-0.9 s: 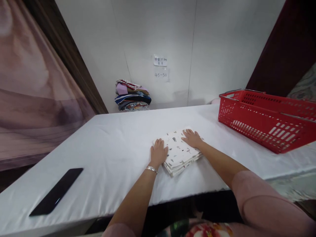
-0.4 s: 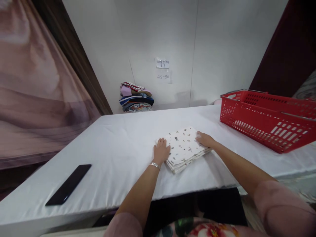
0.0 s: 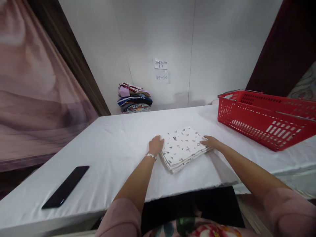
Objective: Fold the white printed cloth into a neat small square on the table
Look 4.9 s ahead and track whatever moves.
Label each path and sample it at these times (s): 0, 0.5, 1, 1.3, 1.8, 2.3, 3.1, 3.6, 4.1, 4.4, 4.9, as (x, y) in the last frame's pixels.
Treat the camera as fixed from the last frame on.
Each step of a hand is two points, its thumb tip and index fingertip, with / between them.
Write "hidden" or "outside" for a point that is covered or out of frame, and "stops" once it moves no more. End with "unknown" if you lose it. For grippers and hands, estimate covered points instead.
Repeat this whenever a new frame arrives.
folded white printed cloth: (183, 147) (180, 146) (180, 145) (181, 144) (178, 145) stops
left hand: (163, 139)/(161, 137) (160, 149)/(157, 147) (166, 149)/(165, 144) (165, 149)/(164, 144) (187, 159)/(186, 155) (191, 161)/(190, 162) (189, 150)/(191, 153) (190, 150)/(191, 153) (191, 147)/(190, 153) (188, 150)/(188, 146) (188, 151)/(188, 146)
right hand: (201, 142)/(203, 137) (193, 132)/(194, 126) (173, 157)/(172, 149) (173, 161)/(171, 154) (200, 149)/(198, 147) (196, 144)/(199, 147) (198, 146)/(199, 150) (197, 146)/(198, 148) (196, 146)/(200, 149) (197, 147)/(201, 150) (196, 145)/(199, 147)

